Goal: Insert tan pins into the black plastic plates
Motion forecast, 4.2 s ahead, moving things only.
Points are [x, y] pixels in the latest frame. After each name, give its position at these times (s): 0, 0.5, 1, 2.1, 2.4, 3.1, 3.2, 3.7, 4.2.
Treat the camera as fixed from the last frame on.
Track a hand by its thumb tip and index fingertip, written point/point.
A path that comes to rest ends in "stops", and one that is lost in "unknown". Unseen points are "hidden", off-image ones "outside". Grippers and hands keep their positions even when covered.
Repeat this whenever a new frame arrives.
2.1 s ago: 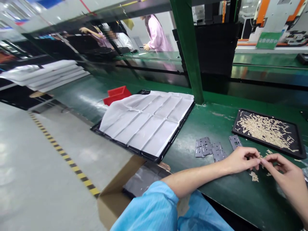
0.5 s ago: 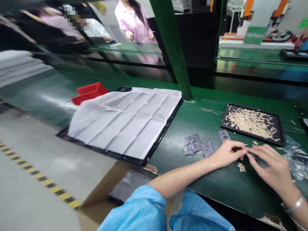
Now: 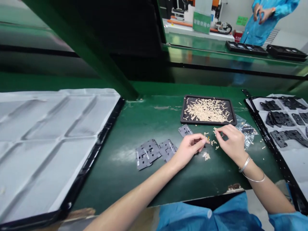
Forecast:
left hand: [208, 140]/[208, 146] [207, 137]/[208, 143] [207, 139]/[202, 149] [206, 140]/[206, 150] [206, 140]/[206, 148] [207, 143]/[206, 151] [207, 142]/[204, 150] [205, 143]/[200, 150] [209, 143]/[204, 143]
right hand: [218, 131]/[215, 133] [209, 138]/[206, 139] [208, 138]/[206, 137] [208, 139]/[207, 142] [207, 139]/[206, 142] [218, 129]/[215, 132] [222, 127]/[216, 129] [208, 142]/[208, 145] [207, 144]/[211, 144]

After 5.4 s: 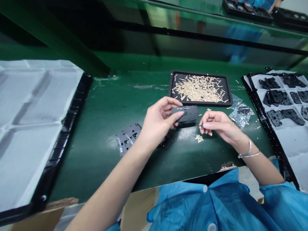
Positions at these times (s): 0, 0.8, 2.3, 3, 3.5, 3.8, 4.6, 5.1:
black plastic plate: [185, 116] [193, 118] [185, 114] [186, 116] stops
small black part with yellow film: [202, 127] [201, 129] [197, 124] stops
left hand: [185, 113]/[181, 107] [194, 124]/[191, 111] [192, 115]/[178, 118] [192, 117]/[181, 119] [194, 116]/[179, 120] [194, 116]/[179, 120] [194, 117]/[178, 119] [195, 118]/[179, 120]

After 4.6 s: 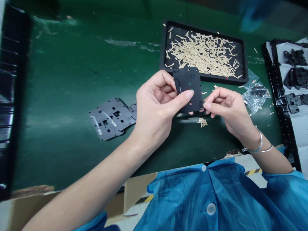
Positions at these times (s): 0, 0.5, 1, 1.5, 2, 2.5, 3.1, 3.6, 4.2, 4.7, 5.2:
black plastic plate: [188, 90] [189, 91] [189, 91] [189, 90] [190, 90] [188, 88] [190, 89] [190, 90] [189, 89] [191, 89] [196, 93]
left hand: [203, 93]/[178, 93] [205, 94]/[178, 95] [204, 92]/[178, 95] [202, 93]/[178, 94] [199, 92]/[181, 94] [196, 89]/[178, 91] [199, 91]/[180, 95] [198, 91]/[179, 95] [200, 92]/[179, 93] [202, 90]/[181, 94] [204, 97]/[188, 96]
right hand: [201, 106]/[208, 108] [202, 107]/[208, 108] [202, 107]/[209, 108] [202, 106]/[208, 108] [195, 108]/[204, 107] [198, 111]/[202, 106] [202, 99]/[206, 107] [199, 104]/[208, 105] [201, 104]/[206, 106] [200, 103]/[205, 107] [201, 112]/[207, 112]

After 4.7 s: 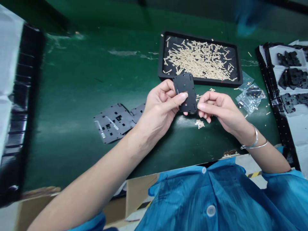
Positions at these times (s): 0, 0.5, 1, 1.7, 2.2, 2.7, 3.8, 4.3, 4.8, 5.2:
black plastic plate: [185, 93] [195, 96] hidden hidden hidden hidden hidden [207, 8] outside outside
left hand: [195, 94]/[177, 98] [197, 100]/[183, 100] [197, 96]/[181, 101] [191, 93]/[172, 99] [190, 91]/[167, 98] [193, 95]/[176, 101] [198, 96]/[188, 90] [187, 88]/[182, 85] [193, 94]/[189, 96] [190, 91]/[184, 93]
right hand: [193, 106]/[200, 109] [195, 114]/[202, 114] [193, 115]/[201, 108] [191, 110]/[197, 111] [191, 110]/[197, 111] [189, 113]/[199, 117] [207, 86]/[212, 85] [218, 22]/[218, 22] [221, 104]/[219, 108] [202, 124]/[202, 123]

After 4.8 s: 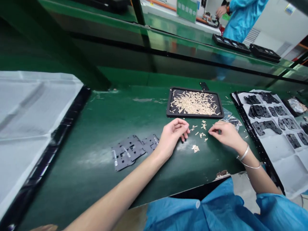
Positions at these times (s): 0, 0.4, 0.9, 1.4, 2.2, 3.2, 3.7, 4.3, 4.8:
small black part with yellow film: hidden hidden [196, 141] [198, 133] [198, 132] [196, 129] [195, 132] stops
left hand: [191, 126]/[188, 128] [189, 124]/[184, 125] [195, 129]/[191, 133] [201, 133]/[195, 139] [198, 134]/[197, 139] [197, 132]/[197, 139] [195, 134]/[196, 140] [195, 135]/[196, 141] [197, 136]/[196, 142]
right hand: [211, 132]/[210, 134] [198, 149]/[198, 148] [198, 140]/[199, 144] [201, 132]/[198, 134] [205, 127]/[202, 131] [200, 130]/[197, 132] [198, 133]/[196, 136] [198, 132]/[198, 137] [204, 127]/[203, 131]

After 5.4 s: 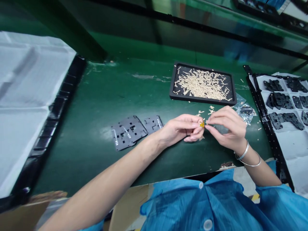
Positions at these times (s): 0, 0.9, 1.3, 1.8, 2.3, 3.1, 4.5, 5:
black plastic plate: [154, 124] [154, 124] [154, 124] [154, 124] [159, 130] [200, 119] [192, 114] [193, 115]
small black part with yellow film: [203, 124] [203, 125] [205, 123] [208, 125] [209, 123] [216, 116] [203, 123] [202, 125]
left hand: [203, 127]/[193, 133] [204, 127]/[193, 133] [208, 126]/[198, 123] [207, 127]/[197, 123] [158, 138]/[164, 119] [203, 116]/[197, 108] [195, 111]/[192, 116] [195, 112]/[193, 119]
right hand: [206, 124]/[206, 127] [205, 126]/[205, 132] [202, 125]/[208, 125] [207, 124]/[210, 125] [208, 123]/[211, 124] [216, 116]/[217, 118] [205, 125]/[208, 128] [204, 125]/[208, 129]

